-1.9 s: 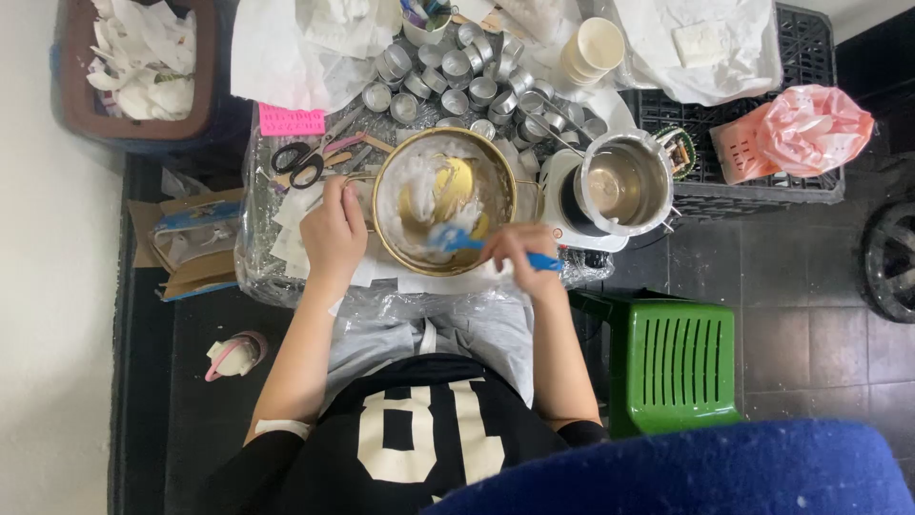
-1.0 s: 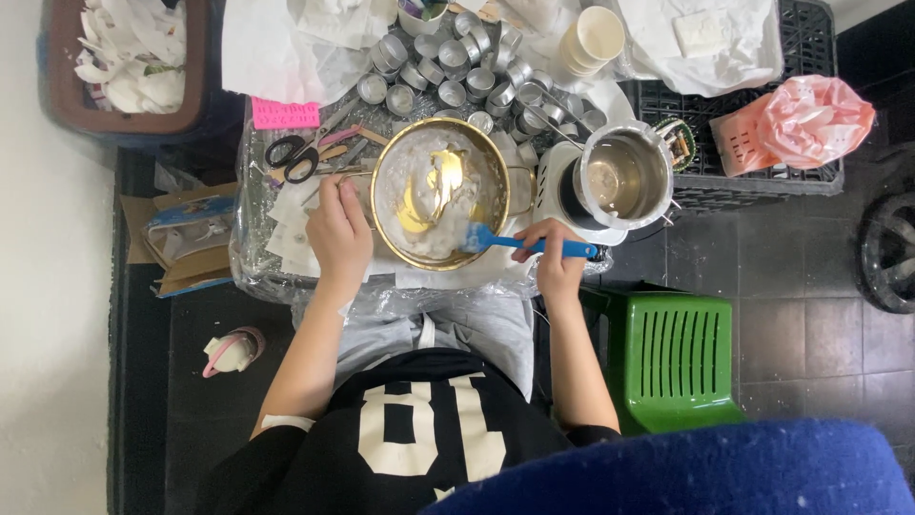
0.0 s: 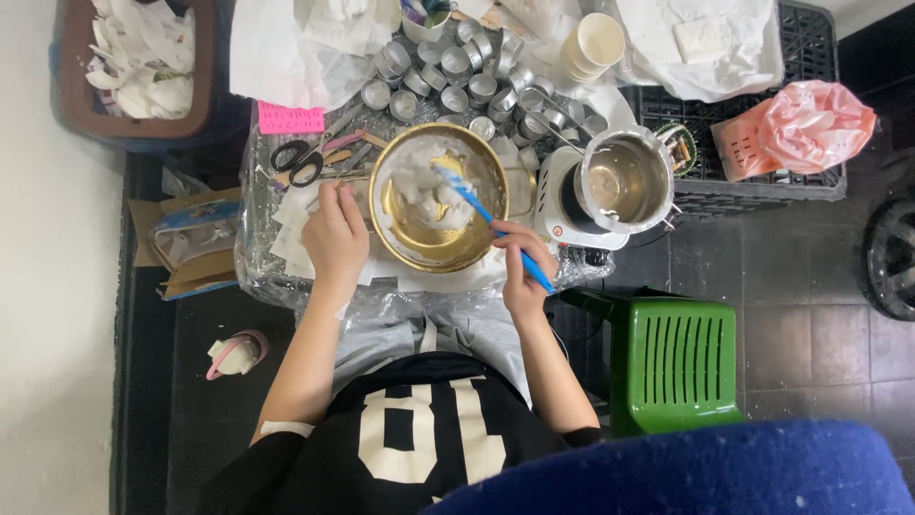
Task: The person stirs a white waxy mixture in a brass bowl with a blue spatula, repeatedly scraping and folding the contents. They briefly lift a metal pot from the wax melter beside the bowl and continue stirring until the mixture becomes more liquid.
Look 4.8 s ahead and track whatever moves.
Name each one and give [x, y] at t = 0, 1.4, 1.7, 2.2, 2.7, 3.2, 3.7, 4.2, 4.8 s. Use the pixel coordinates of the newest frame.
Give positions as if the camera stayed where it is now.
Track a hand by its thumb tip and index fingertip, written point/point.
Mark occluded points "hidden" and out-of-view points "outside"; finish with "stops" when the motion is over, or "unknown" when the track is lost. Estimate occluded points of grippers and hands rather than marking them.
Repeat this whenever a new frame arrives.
blue spatula: [497, 230] [460, 257] [480, 226] [504, 241] [524, 223] [516, 192] [470, 190] [517, 202] [474, 219]
left hand: [346, 191]/[345, 185] [358, 189]/[359, 182] [356, 189]/[357, 180] [356, 189]/[353, 179] [357, 190]/[357, 184] [366, 197]/[362, 186] [370, 188]/[367, 177] [354, 191]/[355, 181] [342, 195]/[344, 190]
right hand: [509, 242]/[498, 243] [469, 243]/[460, 268] [515, 219]/[493, 235] [524, 228]/[508, 249] [522, 219]/[524, 219] [510, 180]/[510, 184] [473, 186]/[464, 188] [522, 205]/[514, 203] [473, 236]/[471, 233]

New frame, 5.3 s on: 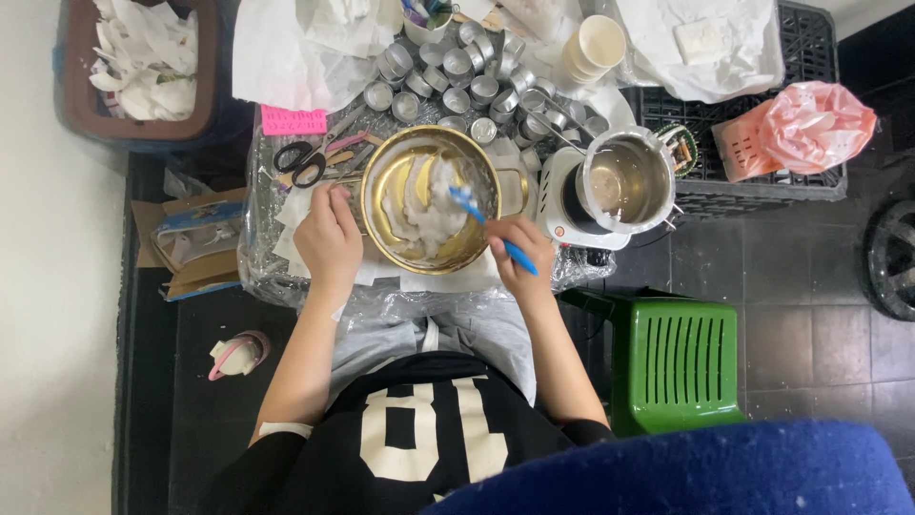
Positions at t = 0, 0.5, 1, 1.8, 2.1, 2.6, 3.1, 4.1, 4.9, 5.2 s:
blue spatula: [493, 230] [517, 253] [475, 238] [476, 229] [498, 238] [465, 233] [489, 200] [466, 250] [482, 235] [463, 211]
right hand: [487, 233]/[490, 230] [519, 236]/[507, 247] [495, 217]/[473, 233] [478, 232]/[477, 238] [503, 223]/[492, 236] [464, 236]/[464, 247] [477, 221]/[487, 212] [480, 235]/[468, 246] [481, 244]/[482, 245] [467, 226]/[465, 228]

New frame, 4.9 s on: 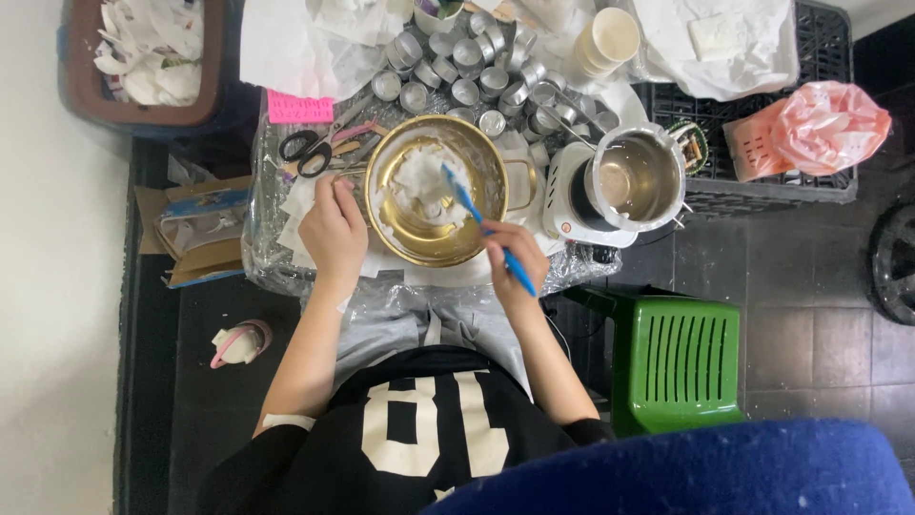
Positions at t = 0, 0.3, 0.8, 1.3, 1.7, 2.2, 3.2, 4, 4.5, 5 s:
blue spatula: [489, 230] [470, 207] [453, 246] [494, 232] [466, 245] [471, 202] [504, 217] [526, 242] [534, 231] [497, 223]
left hand: [341, 184]/[340, 178] [349, 186]/[350, 181] [356, 184]/[359, 175] [354, 183]/[355, 178] [351, 183]/[352, 177] [359, 189]/[359, 180] [350, 191]/[351, 183] [348, 191]/[350, 184] [338, 188]/[337, 182] [342, 187]/[341, 180]
right hand: [488, 239]/[489, 241] [474, 222]/[472, 223] [447, 243]/[448, 262] [496, 223]/[487, 239] [459, 234]/[454, 245] [468, 194]/[462, 202] [491, 211]/[491, 215] [535, 223]/[513, 236] [550, 230]/[536, 228] [488, 233]/[494, 228]

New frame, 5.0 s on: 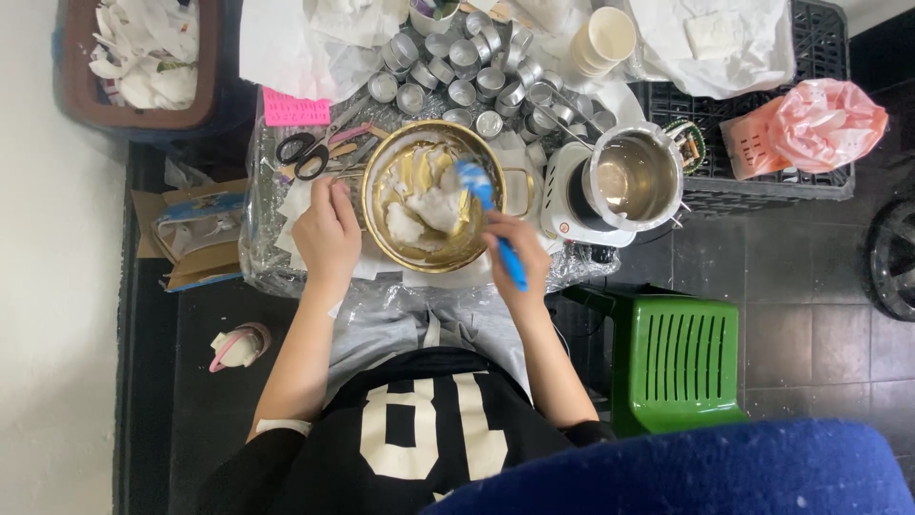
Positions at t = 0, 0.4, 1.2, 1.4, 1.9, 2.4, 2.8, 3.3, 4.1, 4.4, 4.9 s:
brass bowl with handles: [433, 196] [435, 197] [451, 207] stops
blue spatula: [495, 223] [500, 264] [499, 235] [482, 238] stops
small flat metal scraper: hidden hidden hidden hidden [320, 147] [433, 213] hidden hidden [461, 184] hidden hidden
left hand: [340, 187]/[338, 181] [342, 187]/[342, 182] [327, 172]/[321, 164] [347, 176]/[340, 171] [316, 157]/[306, 156] [425, 214]/[422, 204] [404, 200]/[383, 179] [388, 198]/[380, 191] stops
right hand: [485, 234]/[491, 228] [501, 259]/[494, 271] [512, 232]/[523, 242] [497, 282]/[504, 291] [524, 256]/[499, 312] [481, 245]/[465, 235] [499, 188]/[498, 183] [491, 164]/[498, 165] [469, 163]/[473, 162] [475, 159]/[481, 159] [467, 147]/[471, 147]

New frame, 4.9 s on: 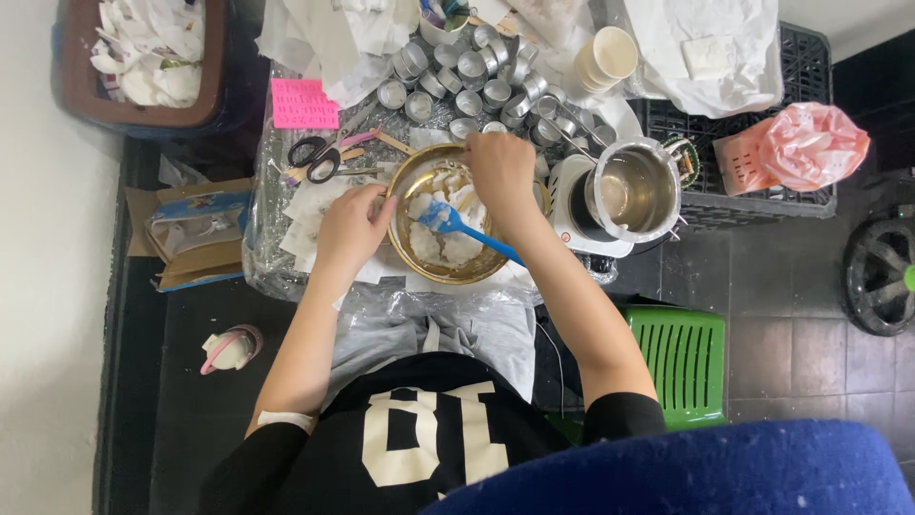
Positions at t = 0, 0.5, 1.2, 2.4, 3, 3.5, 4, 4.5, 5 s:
blue spatula: [485, 239] [485, 239] [485, 239] [485, 239] [485, 239] [485, 239] [487, 242] [516, 232] [516, 218]
small flat metal scraper: hidden hidden hidden hidden hidden [459, 186] [328, 120] [318, 129] [342, 121]
left hand: [394, 201]/[386, 191] [395, 199]/[386, 192] [394, 200]/[387, 194] [395, 201]/[386, 193] [394, 199]/[384, 193] [449, 209]/[447, 200] [341, 136]/[335, 134] [324, 137]/[316, 147] [344, 133]/[333, 138]
right hand: [470, 153]/[474, 154] [474, 156]/[471, 157] [457, 157]/[466, 153] [462, 159]/[468, 158] [468, 169]/[472, 166] [477, 211]/[474, 205] [503, 262]/[511, 243] [538, 262]/[546, 240] [516, 229]/[533, 214]

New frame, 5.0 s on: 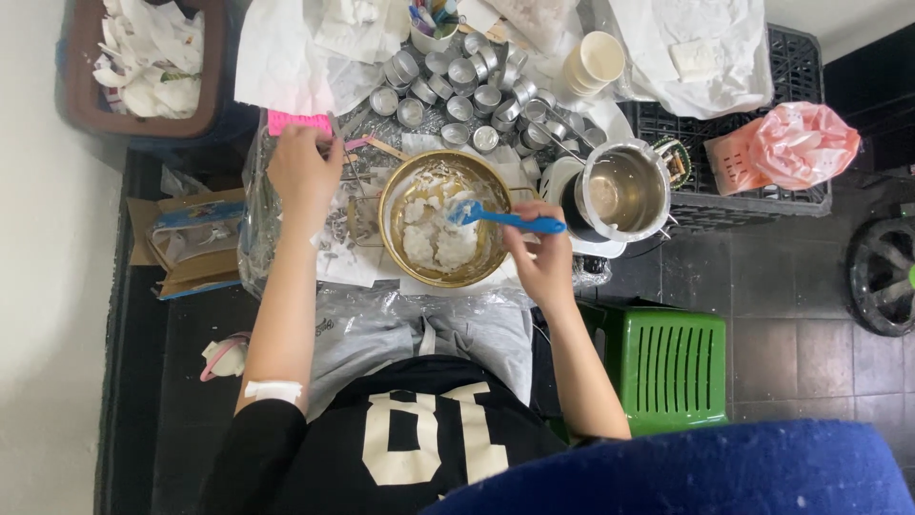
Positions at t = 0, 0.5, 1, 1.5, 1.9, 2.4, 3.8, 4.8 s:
blue spatula: [508, 219] [510, 164] [482, 159] [450, 164] [442, 174] [447, 174] [507, 201] [520, 211]
left hand: [337, 139]/[327, 145] [381, 201]/[364, 191] [391, 209]/[373, 188] [394, 209]/[376, 186] [379, 196]/[375, 186] [378, 191]/[374, 184] [437, 252]/[430, 249] [391, 200]/[365, 206]
right hand: [509, 230]/[525, 215] [501, 162]/[510, 157] [475, 155]/[483, 151] [442, 166]/[445, 161] [434, 178]/[438, 172] [437, 179]/[440, 168] [502, 199]/[507, 193] [509, 209]/[518, 205]

